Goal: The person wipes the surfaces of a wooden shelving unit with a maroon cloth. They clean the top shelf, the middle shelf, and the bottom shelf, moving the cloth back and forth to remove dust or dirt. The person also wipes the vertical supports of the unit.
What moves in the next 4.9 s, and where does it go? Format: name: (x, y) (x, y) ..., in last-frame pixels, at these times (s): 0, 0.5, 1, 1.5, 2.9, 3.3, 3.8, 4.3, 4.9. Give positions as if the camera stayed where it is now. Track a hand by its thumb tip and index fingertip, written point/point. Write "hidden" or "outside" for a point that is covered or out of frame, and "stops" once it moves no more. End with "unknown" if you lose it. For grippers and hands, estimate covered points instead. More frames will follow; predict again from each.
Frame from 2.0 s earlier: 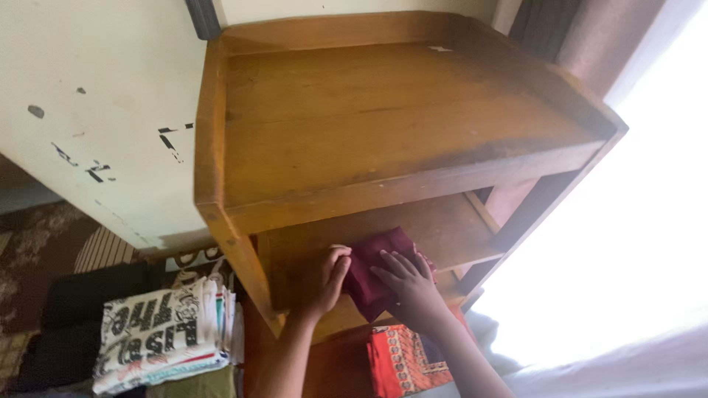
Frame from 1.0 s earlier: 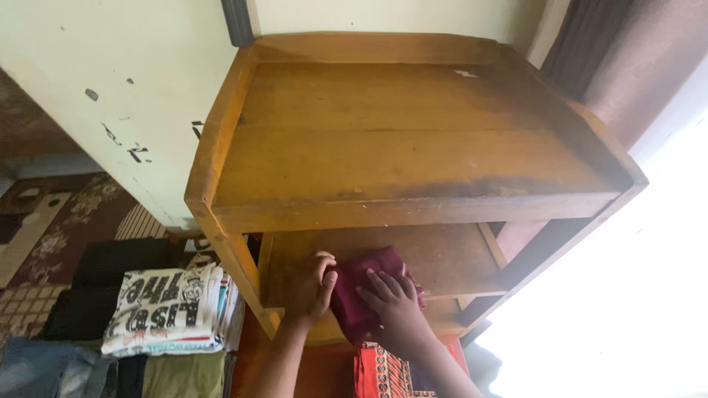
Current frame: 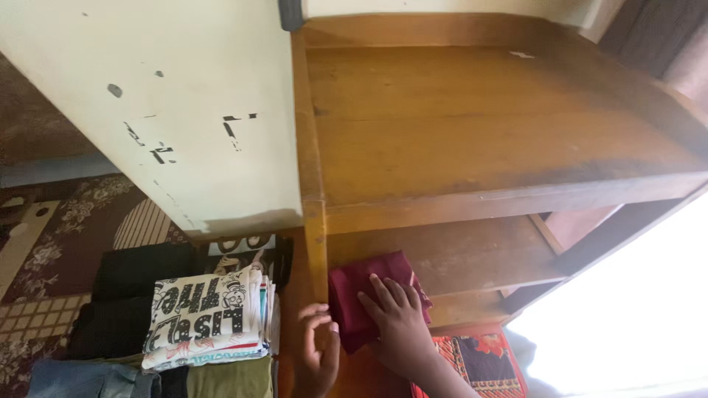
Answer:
folded maroon cloth: (374, 296) (398, 311) (412, 344) (389, 387) (204, 254) (284, 307) (320, 336) (307, 324) (231, 253)
left hand: (332, 326)/(327, 319) (366, 342)/(359, 328) (378, 336)/(372, 318) (402, 361)/(377, 334) (221, 271)/(175, 230) (307, 330)/(283, 296) (329, 352)/(314, 324) (295, 321)/(306, 296) (239, 302)/(229, 255)
right hand: (373, 343)/(362, 294) (411, 359)/(389, 308) (433, 368)/(427, 340) (404, 396)/(395, 374) (332, 346)/(342, 315) (328, 334)/(333, 288) (343, 343)/(339, 300) (342, 349)/(346, 306) (313, 316)/(334, 289)

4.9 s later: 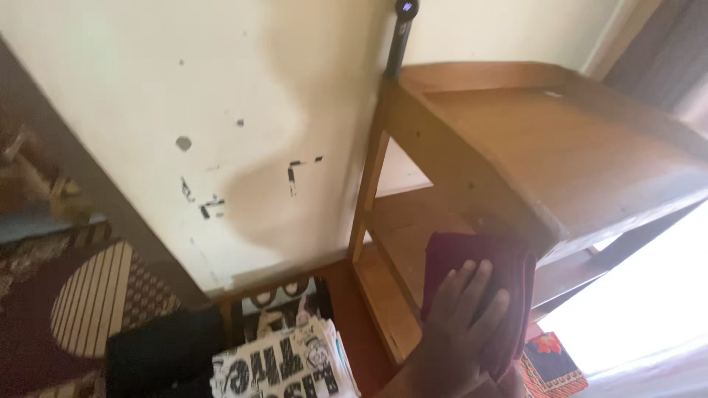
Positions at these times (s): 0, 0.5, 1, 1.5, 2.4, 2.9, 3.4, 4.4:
folded maroon cloth: (480, 293) (481, 262) (415, 165) (413, 167) (409, 156) (403, 156) (447, 208) (376, 120)
left hand: (508, 338)/(501, 294) (516, 314)/(500, 270) (440, 192)/(424, 151) (438, 188)/(415, 150) (426, 177)/(405, 138) (415, 168)/(390, 139) (480, 249)/(463, 208) (389, 134)/(374, 104)
right hand: (462, 342)/(465, 312) (515, 332)/(536, 304) (506, 317)/(506, 294) (509, 312)/(511, 293) (476, 294)/(513, 250) (424, 236)/(437, 184) (466, 245)/(482, 190) (424, 289)/(432, 250)

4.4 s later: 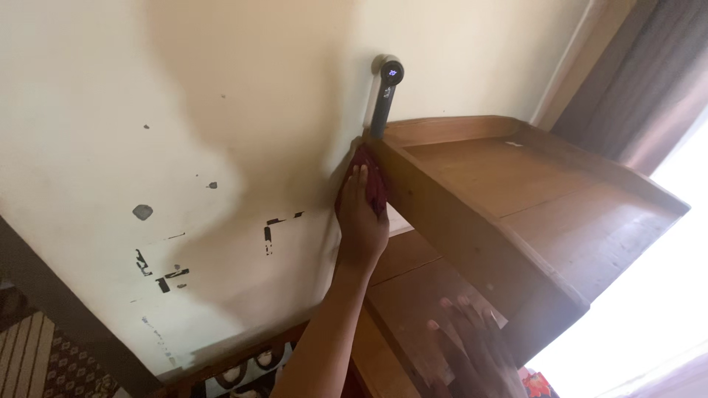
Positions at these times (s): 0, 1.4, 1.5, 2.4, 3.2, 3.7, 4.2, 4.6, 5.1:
folded maroon cloth: (365, 182) (357, 200) (355, 203) (347, 239) (344, 251) (348, 252) (362, 208) (342, 239) (365, 185)
left hand: (378, 195)/(363, 167) (379, 221)/(358, 187) (378, 221)/(357, 189) (360, 254)/(340, 230) (357, 264)/(336, 242) (360, 263)/(341, 241) (381, 222)/(359, 191) (356, 243)/(340, 230) (378, 200)/(359, 170)
right hand: (431, 369)/(437, 325) (381, 381)/(393, 333) (380, 377)/(394, 328) (363, 286)/(364, 275) (377, 282)/(367, 273) stops

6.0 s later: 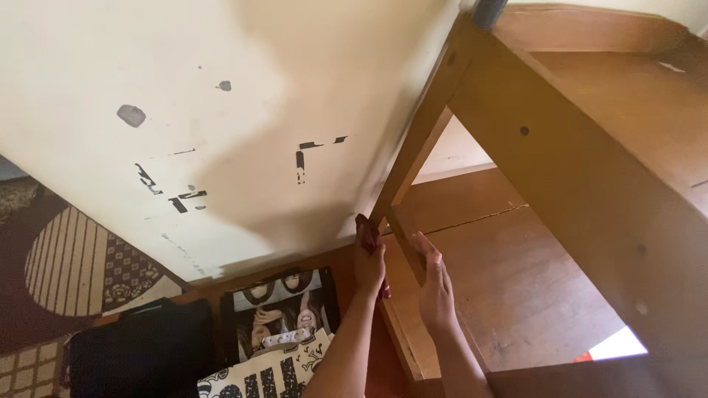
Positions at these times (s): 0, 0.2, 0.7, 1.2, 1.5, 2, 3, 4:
folded maroon cloth: (372, 252) (372, 274) (368, 278) (371, 288) (366, 266) (371, 287) (384, 259) (375, 242)
left hand: (380, 245)/(361, 219) (375, 260)/(369, 248) (367, 258)/(363, 251) (371, 264)/(369, 261) (369, 255)/(367, 251) (372, 261)/(367, 255) (384, 250)/(385, 240) (383, 249)/(370, 226)
right hand: (438, 254)/(419, 235) (435, 253)/(418, 236) (389, 291)/(393, 264) (389, 354)/(389, 338) (392, 354)/(393, 339) (400, 342)/(403, 327) (405, 352)/(408, 329) (426, 320)/(412, 293)

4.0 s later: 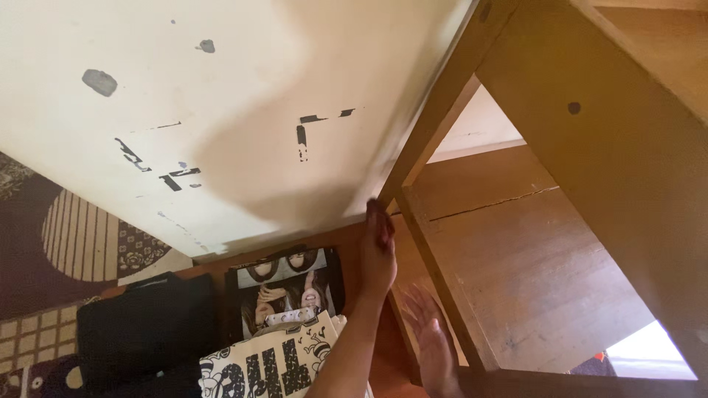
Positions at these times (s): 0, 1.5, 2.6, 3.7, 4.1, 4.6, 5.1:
folded maroon cloth: (383, 229) (385, 279) (382, 307) (393, 309) (396, 348) (412, 383) outside
left hand: (392, 236)/(378, 211) (388, 360)/(376, 324) (362, 326)/(357, 299) (415, 352)/(405, 315) (415, 383)/(406, 349) outside/(417, 370) outside/(428, 389)
right hand: (435, 318)/(420, 285) (388, 287)/(404, 258) (388, 311)/(404, 282) (395, 328)/(414, 304) (391, 379)/(420, 342) outside/(431, 385) outside

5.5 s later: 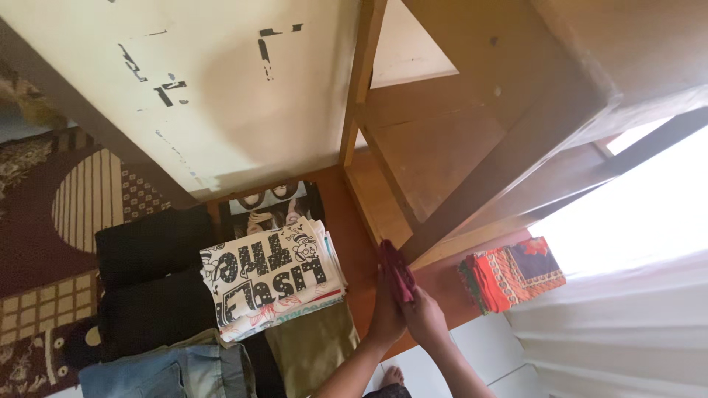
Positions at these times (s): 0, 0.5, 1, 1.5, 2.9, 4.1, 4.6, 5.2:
folded maroon cloth: (396, 272) (427, 272) (442, 261) (436, 262) (690, 198) outside outside outside
left hand: (396, 281)/(395, 258) (440, 298)/(411, 262) (473, 298)/(423, 252) (468, 293)/(424, 251) (679, 344)/(685, 205) outside outside outside
right hand: (402, 295)/(404, 285) (433, 307)/(436, 284) (451, 294)/(459, 290) (450, 295)/(458, 290) outside outside outside outside

